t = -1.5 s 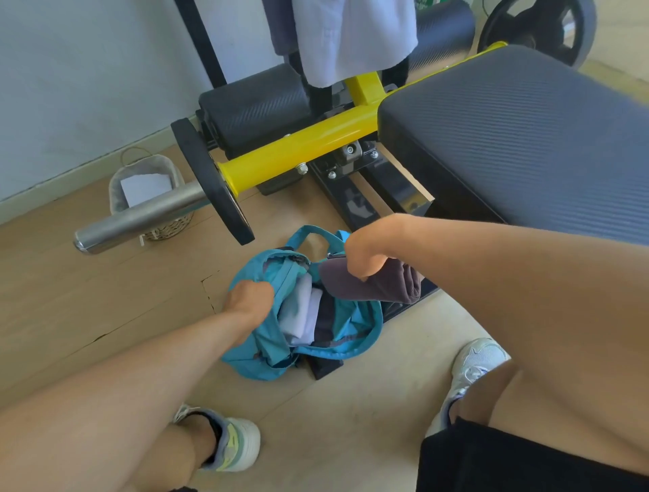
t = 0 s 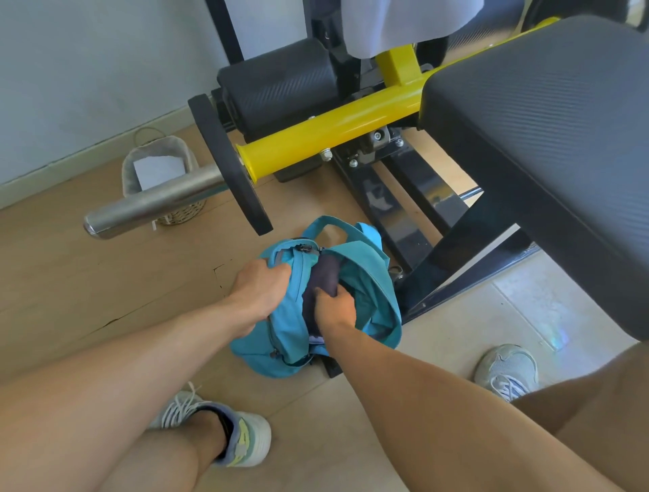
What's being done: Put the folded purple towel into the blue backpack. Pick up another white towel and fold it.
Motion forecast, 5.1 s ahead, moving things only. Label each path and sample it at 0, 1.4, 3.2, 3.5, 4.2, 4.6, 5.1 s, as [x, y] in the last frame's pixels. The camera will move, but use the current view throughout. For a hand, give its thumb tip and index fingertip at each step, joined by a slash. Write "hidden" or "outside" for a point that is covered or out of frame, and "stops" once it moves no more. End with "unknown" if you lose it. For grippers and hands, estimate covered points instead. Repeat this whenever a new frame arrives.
folded purple towel: [322, 281] [328, 301] hidden hidden hidden hidden hidden
blue backpack: [304, 304] [310, 305] [244, 394] stops
white towel: [406, 22] [406, 22] hidden outside [278, 201] [335, 236] [338, 236]
left hand: [280, 273]/[279, 281] [302, 312]/[310, 259] outside unknown
right hand: [320, 291]/[324, 287] [338, 297]/[330, 297] unknown

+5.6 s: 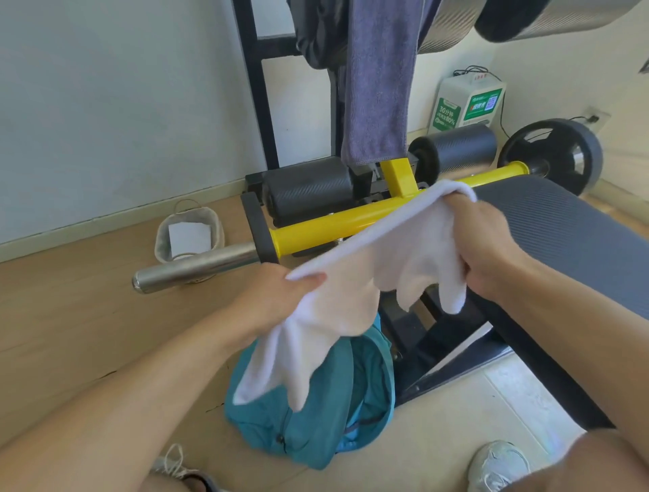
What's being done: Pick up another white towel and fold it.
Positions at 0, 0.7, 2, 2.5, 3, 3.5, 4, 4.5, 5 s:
white towel: [350, 279] [359, 320] [360, 298] [343, 314] [364, 330] [372, 329] [355, 336] [344, 329] [337, 328]
left hand: [327, 274]/[304, 304] [356, 272]/[346, 258] [358, 272]/[355, 243] [331, 247]/[331, 231] [335, 255]/[350, 240] [326, 261]/[348, 246] [333, 259]/[349, 235] [305, 245]/[330, 232] [286, 240]/[312, 242]
right hand: [445, 196]/[434, 212] [349, 256]/[345, 255] [362, 234]/[363, 238] [357, 233]/[349, 246] [341, 254]/[350, 253] [343, 259]/[351, 255] [334, 284]/[349, 264] [333, 296]/[360, 285] [334, 280]/[354, 304]

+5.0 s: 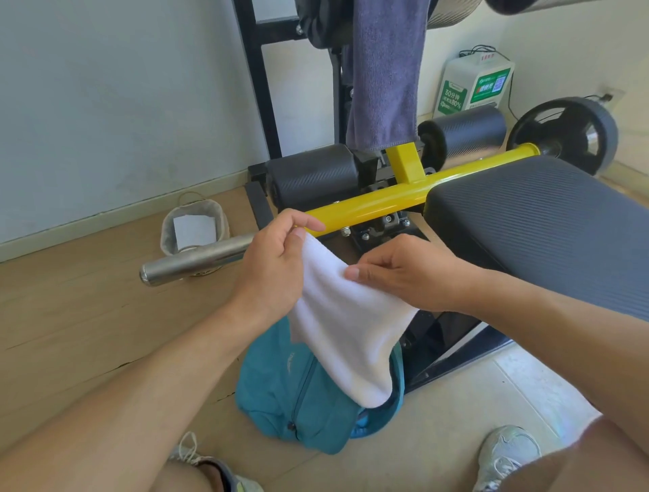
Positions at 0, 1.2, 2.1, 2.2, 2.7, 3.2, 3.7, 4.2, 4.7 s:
white towel: [347, 317] [339, 339] [332, 309] [332, 308] [325, 310] [324, 308] [328, 305] [326, 313] [327, 302]
left hand: [292, 228]/[319, 229] [338, 255]/[316, 282] [345, 256]/[315, 255] [347, 255]/[315, 257] [330, 248]/[309, 243] [349, 253]/[321, 255] [345, 250]/[322, 248] [328, 255]/[300, 263] [336, 259]/[321, 243]
right hand: [343, 268]/[363, 292] [350, 292]/[369, 297] [354, 275]/[356, 277] [358, 274]/[361, 278] [363, 275]/[368, 277] [354, 282]/[352, 290] [354, 293]/[349, 294] [380, 261]/[372, 268] [360, 274]/[359, 272]

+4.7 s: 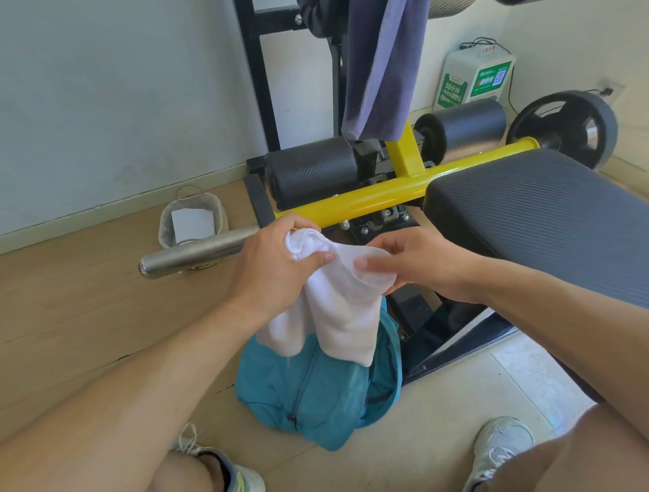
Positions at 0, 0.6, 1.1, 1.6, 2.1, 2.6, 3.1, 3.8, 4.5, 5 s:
white towel: [327, 294] [315, 284] [317, 284] [342, 269] [323, 274] [332, 287] [329, 297] [328, 289] [336, 291] [356, 305]
left hand: [335, 251]/[320, 235] [307, 222]/[295, 227] [290, 218]/[249, 236] [271, 226]/[254, 230] [302, 232]/[297, 230] [320, 244]/[331, 231] [331, 244]/[325, 231] [324, 241]/[315, 223] [324, 243]/[325, 228] [357, 297]/[346, 273]
right hand: [359, 266]/[358, 264] [363, 273]/[360, 265] [385, 214]/[401, 231] [417, 193]/[423, 201] [356, 245]/[361, 225] [352, 271]/[338, 247] [338, 250]/[345, 243] [359, 265]/[361, 236] [374, 265]/[373, 238] [352, 256]/[350, 253]

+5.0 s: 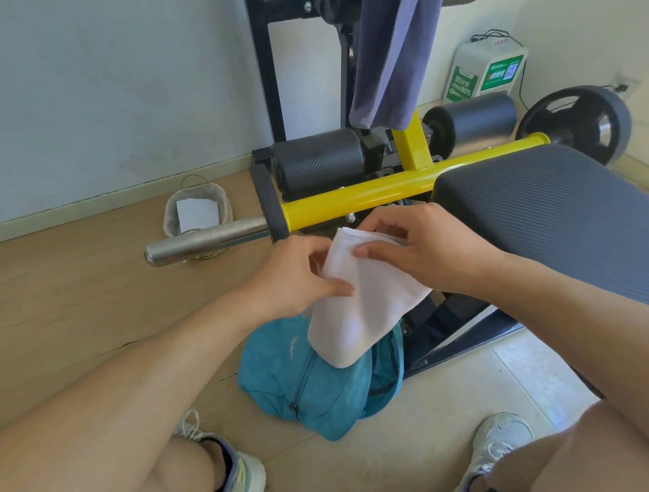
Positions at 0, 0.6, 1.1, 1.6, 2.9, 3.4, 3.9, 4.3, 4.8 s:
white towel: [362, 296] [324, 290] [339, 295] [330, 292] [319, 301] [324, 306] [326, 300] [328, 290] [315, 275]
left hand: [362, 289]/[352, 264] [344, 219]/[345, 244] [333, 232]/[312, 259] [337, 243]/[314, 253] [325, 228]/[306, 265] [346, 264]/[340, 260] [332, 241]/[328, 256] [317, 223]/[298, 242] [260, 197]/[255, 218]
right hand: [359, 247]/[357, 244] [344, 258]/[320, 245] [343, 284]/[345, 268] [338, 262]/[355, 246] [337, 253]/[345, 249] [338, 256]/[345, 252] [335, 290]/[332, 272] [330, 301]/[333, 282] [361, 306]/[376, 296]

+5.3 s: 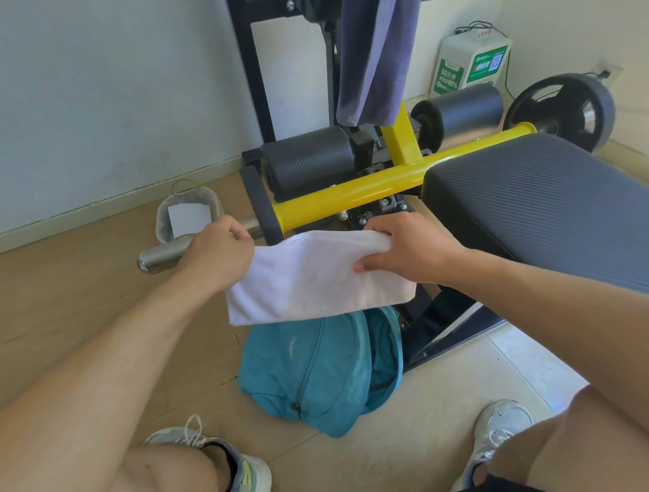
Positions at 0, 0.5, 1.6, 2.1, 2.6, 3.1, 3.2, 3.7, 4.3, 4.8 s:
white towel: [319, 276] [356, 307] [362, 297] [359, 301] [368, 324] [357, 292] [357, 293] [346, 284] [349, 295] [366, 296]
left hand: [241, 240]/[250, 241] [365, 258]/[367, 276] [352, 241]/[364, 253] [343, 246]/[367, 252] [350, 251]/[365, 257] [339, 234]/[353, 242] [344, 235]/[357, 242] [325, 238]/[326, 234] [346, 234]/[355, 232] [344, 246]/[346, 247]
right hand: [353, 266]/[368, 254] [345, 265]/[344, 230] [353, 236]/[356, 229] [348, 242]/[342, 220] [345, 259]/[347, 251] [348, 246]/[356, 239] [349, 243]/[357, 236] [367, 256]/[374, 233] [336, 265]/[374, 239] [355, 279]/[372, 258]

